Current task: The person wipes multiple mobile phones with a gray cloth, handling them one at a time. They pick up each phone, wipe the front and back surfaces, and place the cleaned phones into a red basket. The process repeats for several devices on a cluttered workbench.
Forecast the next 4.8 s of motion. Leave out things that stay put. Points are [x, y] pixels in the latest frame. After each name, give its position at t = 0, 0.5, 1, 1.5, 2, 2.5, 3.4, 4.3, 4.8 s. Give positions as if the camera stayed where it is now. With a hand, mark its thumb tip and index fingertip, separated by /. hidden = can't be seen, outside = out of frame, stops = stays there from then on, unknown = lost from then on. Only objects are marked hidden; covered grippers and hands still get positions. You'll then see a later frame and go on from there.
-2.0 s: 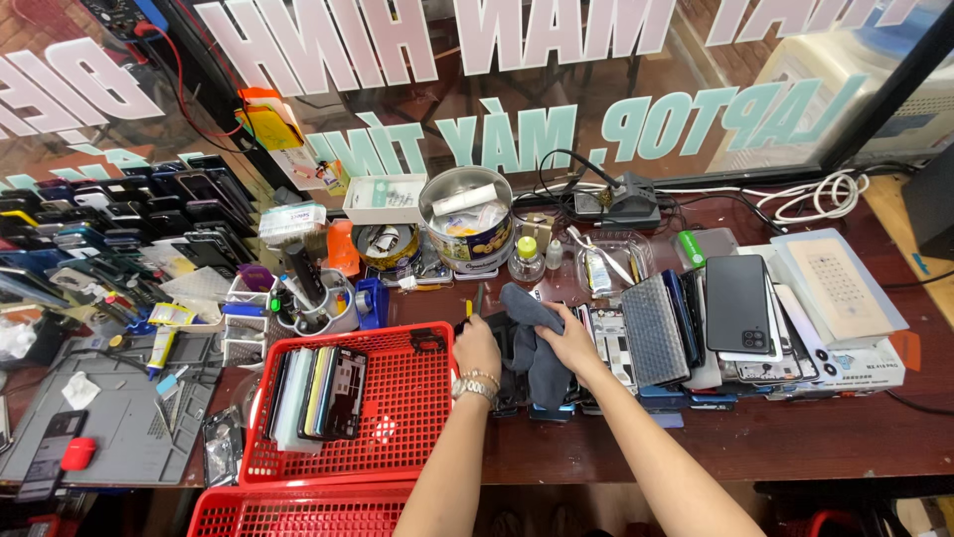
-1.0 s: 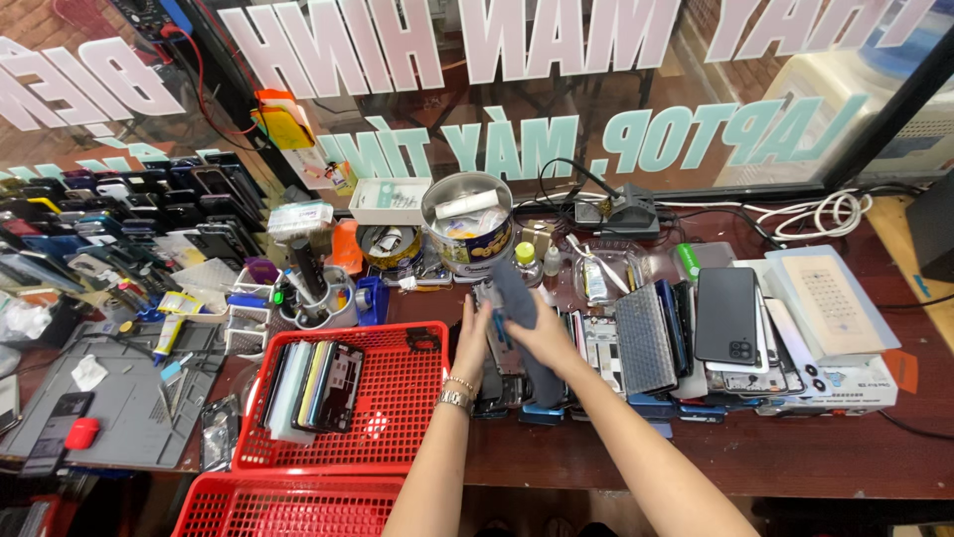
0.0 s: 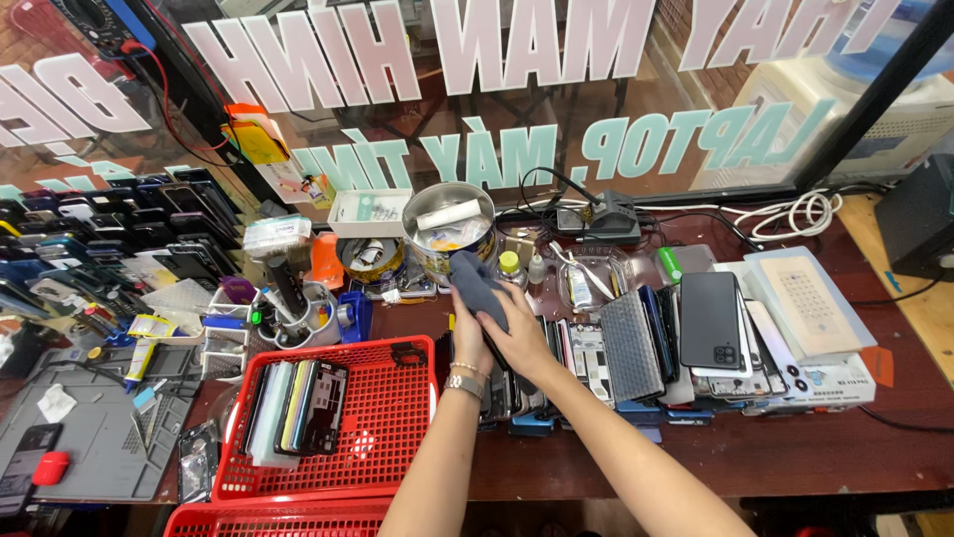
gray cloth: [477, 288] [483, 313] [522, 295] [515, 292] [551, 298] [577, 335] stops
silver and black phone body: [496, 340] [506, 358] [502, 336] [494, 325] [483, 337] [471, 358] [324, 388] [319, 384] [327, 398]
left hand: [452, 290]/[484, 281] [431, 292]/[468, 281] [464, 294]/[495, 300] [474, 290]/[488, 297] [472, 328]/[464, 322] [465, 354]/[461, 334] [321, 413]/[319, 407] [312, 412]/[293, 399] [386, 364]/[377, 354]
right hand: [484, 317]/[491, 293] [497, 337]/[495, 311] [521, 308]/[523, 285] [512, 305]/[518, 288] [545, 331]/[559, 299] [481, 323]/[475, 294] [335, 409]/[332, 403] [323, 408]/[329, 393] [396, 356]/[392, 356]

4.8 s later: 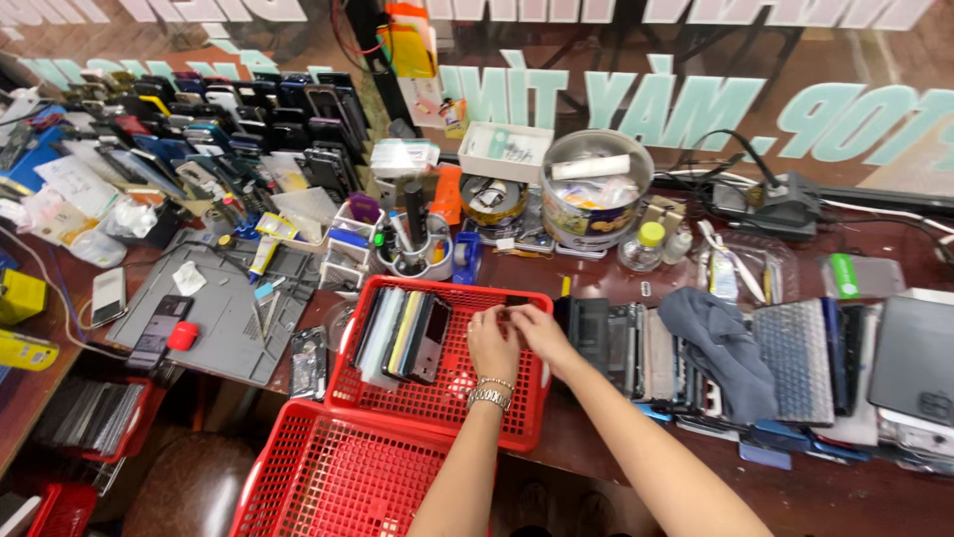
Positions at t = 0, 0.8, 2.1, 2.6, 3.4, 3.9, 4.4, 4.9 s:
gray cloth: [718, 346] [718, 346] [718, 346] [718, 346] [718, 346] [718, 346] [691, 316] [667, 289]
dark gray phone back: [590, 331] [597, 322] [616, 330] [650, 315] [656, 308] [664, 309] [652, 310] [664, 326]
left hand: [508, 324]/[501, 311] [576, 350]/[563, 327] [575, 314]/[581, 310] [590, 319]/[567, 302] [635, 302]/[636, 280] [626, 295]/[634, 296] [623, 300]/[623, 292] [657, 312]/[666, 295]
right hand: [515, 316]/[508, 313] [587, 330]/[588, 315] [636, 311]/[637, 295] [665, 293]/[667, 281] [657, 331]/[671, 300] [685, 326]/[659, 311] [698, 352]/[711, 305] [701, 337]/[696, 296]

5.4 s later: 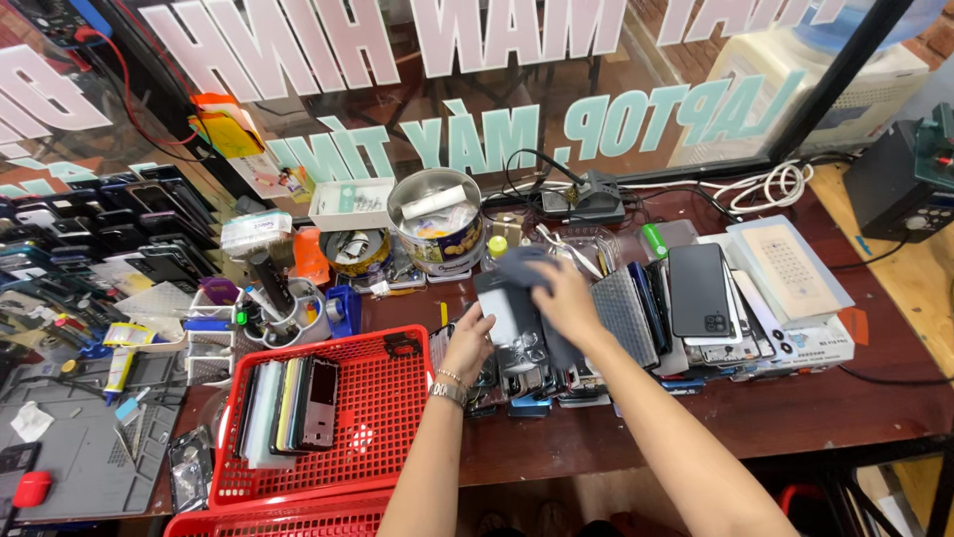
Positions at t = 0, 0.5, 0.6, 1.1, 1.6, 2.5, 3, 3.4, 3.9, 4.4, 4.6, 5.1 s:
gray cloth: [529, 276] [494, 296] [512, 285] [541, 309] [574, 321] [574, 321] [574, 321] [574, 321] [574, 321] [533, 300] [515, 282] [494, 283]
dark gray phone back: [510, 321] [495, 344] [489, 334] [474, 336] [425, 328] [317, 396] [315, 392] [325, 395] stops
dark green phone back with rubber band: [457, 341] [457, 341] [457, 341] [457, 341] [457, 341] [457, 341] [457, 341] [457, 341] [477, 319] [481, 309] [492, 297] [492, 332]
left hand: [494, 317]/[499, 299] [459, 301]/[494, 300] [456, 304]/[499, 306] [438, 309]/[486, 305] [426, 346]/[423, 341] [319, 427]/[313, 424] [301, 430]/[286, 435] [359, 357]/[352, 358] [490, 338]/[467, 327] [479, 296]/[472, 285] [462, 286]/[497, 283] [466, 297]/[499, 299]
right hand: [534, 294]/[528, 264] [513, 325]/[501, 296] [517, 315]/[504, 283] [543, 337]/[532, 303] [401, 321]/[413, 307] [321, 395]/[330, 383] [314, 404]/[328, 382] [374, 344]/[369, 344] [507, 289]/[507, 284] [545, 312]/[533, 279] [530, 300]/[517, 266] [528, 307]/[506, 278]

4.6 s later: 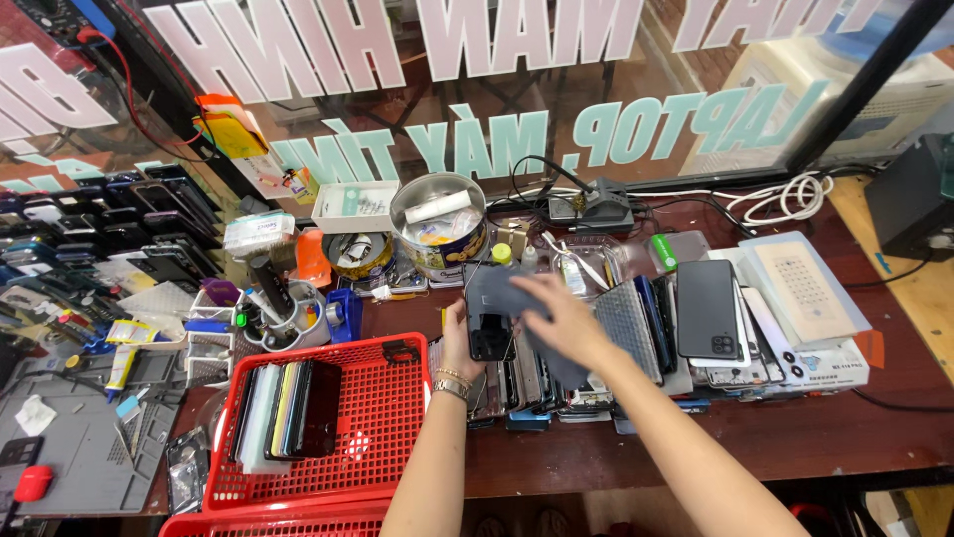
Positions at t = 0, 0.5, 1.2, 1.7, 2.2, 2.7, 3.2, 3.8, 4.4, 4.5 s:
gray cloth: [514, 298] [493, 299] [538, 287] [472, 316] [541, 344] [579, 343] stops
dark green phone back with rubber band: [489, 316] [488, 351] [485, 350] [475, 353] [453, 348] [388, 356] [334, 397] [333, 408] [319, 384] [320, 384]
left hand: [459, 303]/[495, 301] [462, 316]/[497, 318] [481, 353]/[486, 338] [459, 336]/[463, 319] [456, 361]/[446, 332] [373, 391]/[365, 372] [307, 441]/[301, 439] [301, 421]/[294, 414] [308, 407]/[303, 401] [307, 406]/[300, 400]
right hand: [529, 322]/[516, 286] [526, 329]/[503, 298] [542, 320]/[517, 291] [505, 353]/[475, 327] [531, 351]/[521, 325] [387, 349]/[393, 334] [343, 363]/[342, 345] [345, 401]/[347, 397] [322, 412]/[318, 411] [325, 411]/[325, 401]

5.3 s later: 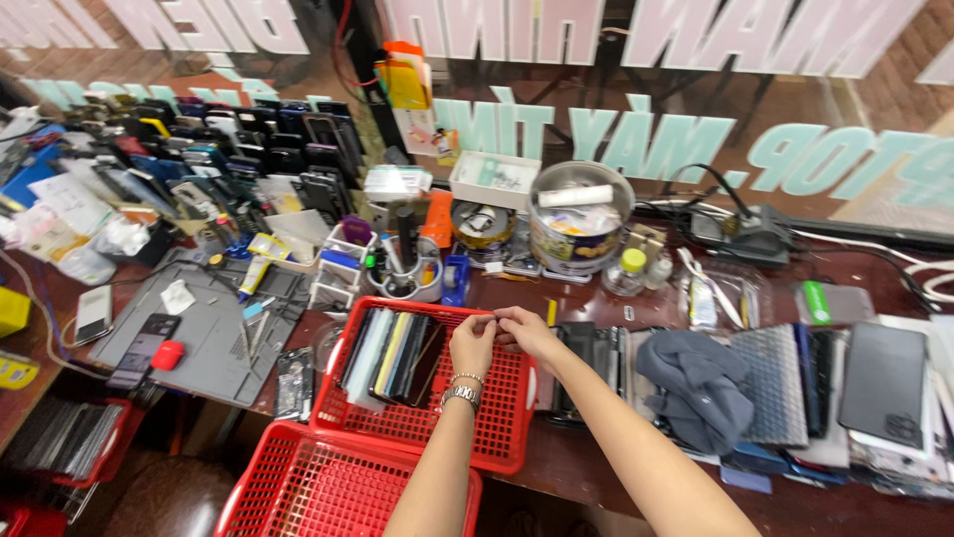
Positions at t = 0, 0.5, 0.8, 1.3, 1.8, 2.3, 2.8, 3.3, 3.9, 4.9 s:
gray cloth: [698, 385] [698, 385] [698, 385] [698, 385] [698, 385] [698, 385] [676, 374] [657, 346] [681, 374] [659, 367]
phone frame with blue strips: [577, 355] [577, 355] [577, 355] [577, 355] [584, 367] [603, 354] [626, 355] [624, 371] [642, 345] [591, 332]
left hand: [493, 321]/[492, 318] [584, 347]/[582, 344] [583, 373]/[569, 348] [566, 367]/[561, 364] [563, 360]/[563, 364] [598, 337]/[588, 332] [601, 332]/[637, 337] [622, 332]/[648, 337] [627, 331]/[637, 328] [572, 312]/[609, 309]
right hand: [503, 320]/[494, 317] [640, 360]/[635, 349] [660, 370]/[653, 356] [651, 374]/[646, 362] [640, 368]/[634, 358] [632, 361]/[629, 345] [686, 396]/[699, 346] [701, 384]/[690, 341] [709, 362]/[701, 338] [703, 412]/[676, 371]

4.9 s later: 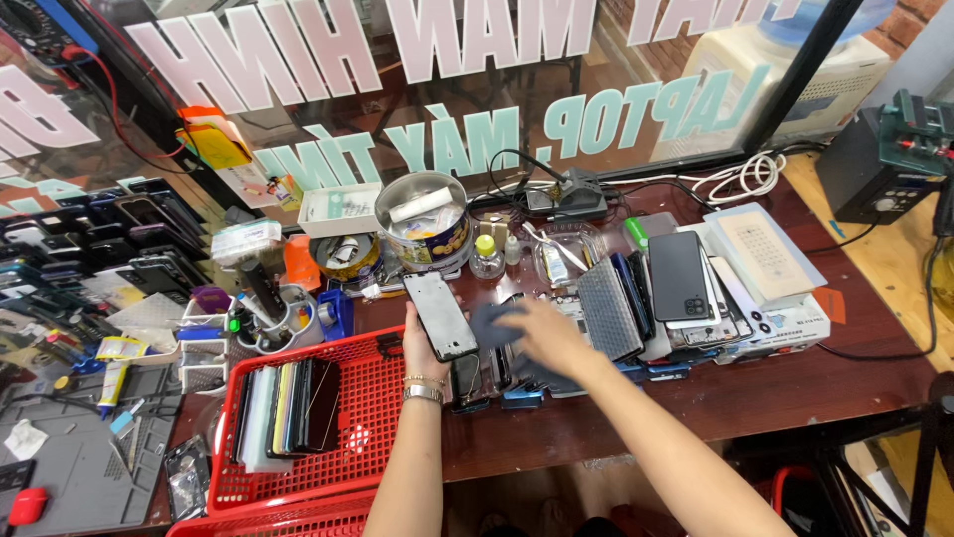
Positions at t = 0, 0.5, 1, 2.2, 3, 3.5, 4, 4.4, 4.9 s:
gray cloth: [498, 322] [519, 319] [539, 322] [539, 322] [544, 319] [527, 298] [539, 270] [525, 260] [496, 290]
phone frame with blue strips: [440, 315] [443, 331] [370, 354] [316, 389] [322, 402] stops
black phone with label: [426, 348] [426, 348] [426, 348] [426, 348] [425, 341] [438, 309] [483, 308] [485, 311] [444, 300]
left hand: [408, 303]/[441, 289] [446, 334]/[445, 312] [362, 391]/[345, 368] [306, 411]/[293, 412] [444, 354]/[448, 359] [440, 334]/[435, 339] [468, 322]/[471, 316] [470, 326]/[478, 320] [435, 317]/[438, 308]
right hand: [523, 344]/[493, 318] [514, 334]/[502, 311] [357, 334]/[382, 304] [319, 395]/[323, 382] [487, 316]/[490, 283] [543, 310]/[530, 272] [542, 282]/[542, 248] [526, 276]/[527, 242] [503, 311]/[497, 278]

